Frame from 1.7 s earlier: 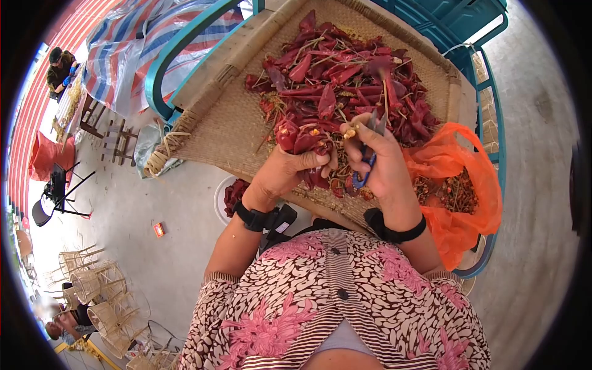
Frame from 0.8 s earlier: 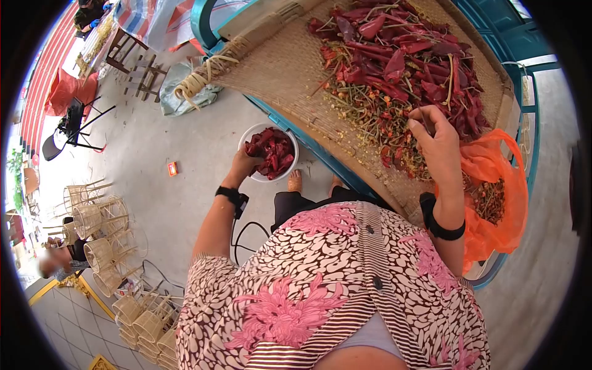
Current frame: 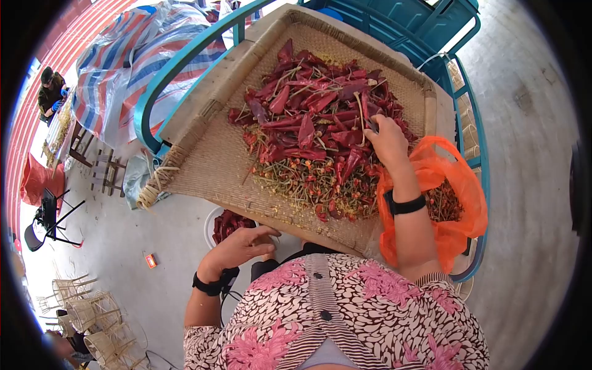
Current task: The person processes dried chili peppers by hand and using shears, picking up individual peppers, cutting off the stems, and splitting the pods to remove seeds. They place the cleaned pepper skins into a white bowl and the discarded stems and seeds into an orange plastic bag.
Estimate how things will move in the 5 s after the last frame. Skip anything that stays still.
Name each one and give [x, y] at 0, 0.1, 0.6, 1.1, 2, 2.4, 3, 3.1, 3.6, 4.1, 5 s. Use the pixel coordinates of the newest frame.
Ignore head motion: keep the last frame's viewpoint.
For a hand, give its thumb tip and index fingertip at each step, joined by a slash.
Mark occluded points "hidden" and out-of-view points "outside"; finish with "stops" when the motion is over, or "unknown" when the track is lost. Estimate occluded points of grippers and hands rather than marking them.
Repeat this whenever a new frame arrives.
small blue-handled shears: [373, 127] [381, 125] [350, 176] [353, 179] [337, 179] [328, 187] [299, 197] [322, 174] [335, 176] [312, 147] hidden
bright red dried chili pepper: [367, 111] [371, 109] [324, 178] [298, 176] [308, 188] [305, 193] [291, 180] [294, 182] [297, 196] [272, 178] [277, 192]
dark red dried chili pepper: hidden hidden hidden hidden hidden hidden hidden hidden [304, 133] [306, 128] [299, 177]
left hand: [272, 250]/[277, 240] [279, 244]/[284, 231] [324, 193]/[327, 158] [308, 188]/[304, 159] [308, 190]/[310, 194] [302, 200]/[309, 198] [297, 183]/[301, 184] [300, 184]/[303, 188] [298, 205]/[302, 204] [295, 174]/[296, 165] [298, 185]/[297, 164]
right hand: [367, 129]/[376, 122] [371, 126]/[380, 120] [333, 179]/[334, 166] [338, 180]/[329, 165] [317, 170]/[316, 174] [318, 176]/[315, 180] [301, 184]/[300, 177] [304, 177]/[307, 173] [319, 172]/[317, 175] [315, 150]/[309, 138] [325, 180]/[319, 182]

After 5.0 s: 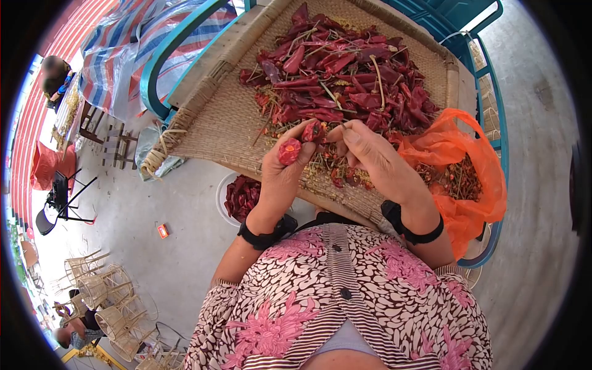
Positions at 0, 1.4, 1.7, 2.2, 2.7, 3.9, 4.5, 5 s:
small blue-handled shears: hidden [338, 164] [355, 186] [347, 163] [349, 163] [339, 162] [372, 184] [350, 176]
bright red dried chili pepper: [290, 152] [298, 179] [292, 174] [298, 172] [306, 171] [295, 157] [306, 167] [304, 166]
dark red dried chili pepper: [314, 132] [324, 178] [321, 172] [324, 161] [324, 162] [320, 166] [327, 182] [326, 183]
left hand: [313, 144]/[312, 123] [320, 172]/[320, 165] [319, 168]/[317, 160] [319, 163]/[318, 154] [319, 164]/[320, 153] [319, 155]/[323, 153] [327, 166]/[331, 167] [326, 171]/[325, 168]
right hand: [343, 138]/[336, 142] [339, 176]/[349, 178] [349, 162]/[338, 183] [340, 174]/[349, 169] [344, 173]/[355, 171] [336, 169]/[345, 167] [358, 155]/[349, 168] [342, 184]/[346, 167]

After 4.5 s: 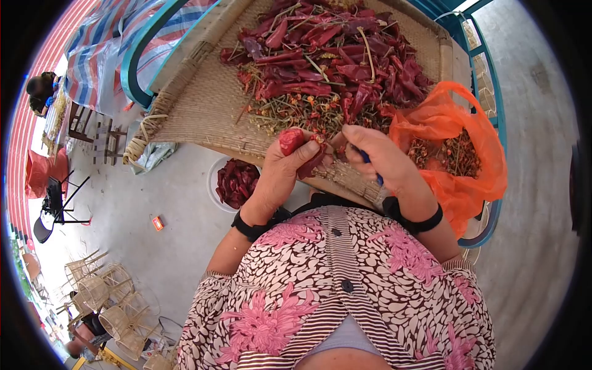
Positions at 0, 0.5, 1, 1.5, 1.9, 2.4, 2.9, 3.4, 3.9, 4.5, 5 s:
small blue-handled shears: [364, 157] [340, 149] [336, 152] [349, 157] [337, 152] [342, 170] [327, 111] [287, 76] [310, 104] [310, 104] [327, 107]
bright red dried chili pepper: [291, 142] [290, 142] [293, 142] [294, 145] [292, 141] [290, 144] [265, 145] [234, 141] [267, 123] [245, 133] [249, 140]
dark red dried chili pepper: [314, 155] [313, 157] [312, 158] [316, 159] [309, 157] [311, 159] [281, 143] hidden hidden hidden hidden
small dried red chili pepper: hidden hidden hidden hidden hidden hidden hidden [268, 86] [277, 105] [268, 133] [271, 134]
left hand: [314, 140]/[318, 141] [313, 145]/[313, 142] [317, 145]/[318, 143] [314, 156]/[317, 151] [311, 147]/[312, 145] [309, 157]/[309, 156] [299, 147]/[292, 137] [261, 131]/[259, 124] [287, 118]/[278, 87] [275, 137]/[275, 128] [276, 139]/[274, 132]
right hand: [348, 127]/[338, 142] [331, 158]/[336, 141] [329, 156]/[333, 153] [348, 136]/[338, 153] [323, 160]/[333, 145] [338, 142]/[330, 162] [309, 113]/[313, 107] [268, 82]/[271, 75] [285, 107]/[283, 95] [285, 106]/[282, 111] [317, 111]/[322, 98]

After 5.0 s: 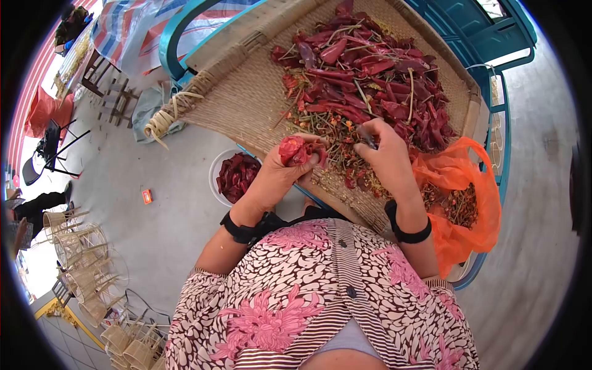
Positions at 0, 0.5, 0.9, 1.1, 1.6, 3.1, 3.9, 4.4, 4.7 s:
small blue-handled shears: [368, 139] [363, 112] [384, 126] [373, 142] [376, 144] [408, 112] [335, 98] [330, 91] [347, 108]
bright red dried chili pepper: [292, 151] [288, 151] [326, 155] [332, 160] [314, 142] [296, 152] [271, 119] [260, 124] [270, 116]
long dried red chili pepper: [346, 112] [341, 109] [360, 118] [354, 143] [336, 144] [323, 155] hidden hidden hidden
dark red dried chili pepper: hidden hidden hidden hidden hidden [337, 98] [322, 94] [316, 92] [322, 99]
left hand: [320, 158]/[318, 150] [321, 159]/[318, 148] [334, 153]/[337, 142] [337, 150]/[339, 142] [339, 155]/[331, 138] [324, 167]/[320, 155] [307, 113]/[305, 102] [295, 115]/[290, 100] [309, 111]/[301, 97]
right hand: [359, 140]/[365, 129] [363, 116]/[367, 108] [369, 112]/[366, 112] [361, 131]/[353, 127] [347, 149]/[349, 135] [392, 109]/[397, 107] [333, 104]/[342, 100] [325, 98]/[335, 90] [324, 113]/[327, 108]

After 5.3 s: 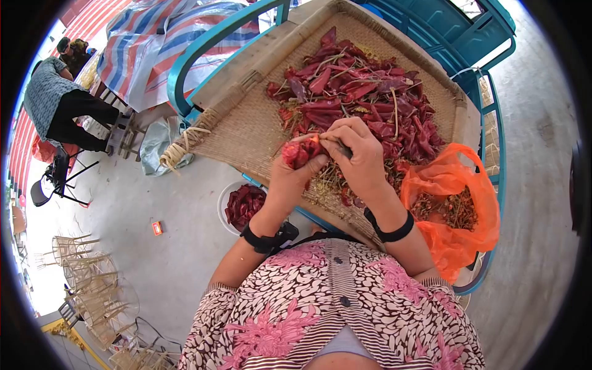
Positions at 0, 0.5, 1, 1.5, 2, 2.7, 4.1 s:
small blue-handled shears: [343, 149] [350, 159] [364, 145] [339, 165] [334, 167] [333, 210] [391, 187]
bright red dried chili pepper: [293, 154] [292, 171] [289, 174] [275, 172] [278, 178] [253, 183] [335, 178]
dark red dried chili pepper: [313, 146] [313, 171] [307, 174] hidden hidden hidden hidden
wrinkled dark red chili pepper: hidden hidden [370, 131] [308, 156] [308, 157] [294, 180] [364, 183]
left hand: [326, 159]/[320, 141] [319, 175]/[318, 163] [321, 178]/[322, 163] [303, 167]/[297, 147] [300, 172]/[297, 154] [299, 185]/[289, 173] [362, 191]/[362, 177]
right hand: [324, 144]/[326, 136] [335, 145]/[334, 152] [350, 144]/[365, 135] [337, 174]/[341, 154] [336, 180]/[338, 159] [319, 187]/[308, 195] [389, 193]/[392, 179]

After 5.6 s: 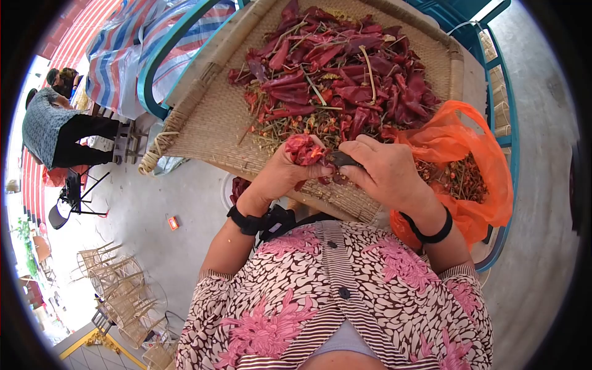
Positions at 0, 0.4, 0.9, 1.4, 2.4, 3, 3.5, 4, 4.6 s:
small blue-handled shears: [344, 160] [363, 179] [364, 186] [346, 168] [325, 167] [363, 116] [297, 109] [321, 129] [306, 147]
bright red dried chili pepper: [297, 147] [293, 144] [285, 153] [274, 162] [276, 168] [247, 144] [216, 124] [246, 135] [258, 141]
wrinkled dark red chili pepper: [326, 163] [326, 161] [318, 169] [310, 170] [297, 164] [275, 137] hidden hidden hidden
slender dried red chili pepper: [290, 112] [290, 112] [290, 112] [290, 112] [290, 112] [290, 112] [276, 114] [275, 118] [275, 132]
left hand: [333, 171]/[327, 153] [329, 167]/[325, 151] [322, 181]/[318, 166] [311, 179]/[307, 167] [305, 177]/[299, 161] [273, 138]/[274, 133] [244, 115]/[240, 114] [280, 128]/[277, 117] [293, 143]/[288, 133]
right hand: [346, 171]/[347, 151] [344, 159]/[340, 169] [365, 138]/[351, 150] [321, 174]/[323, 157] [316, 169]/[317, 153] [345, 110]/[347, 116] [305, 115]/[301, 102] [298, 130]/[298, 122] [300, 137]/[297, 128]

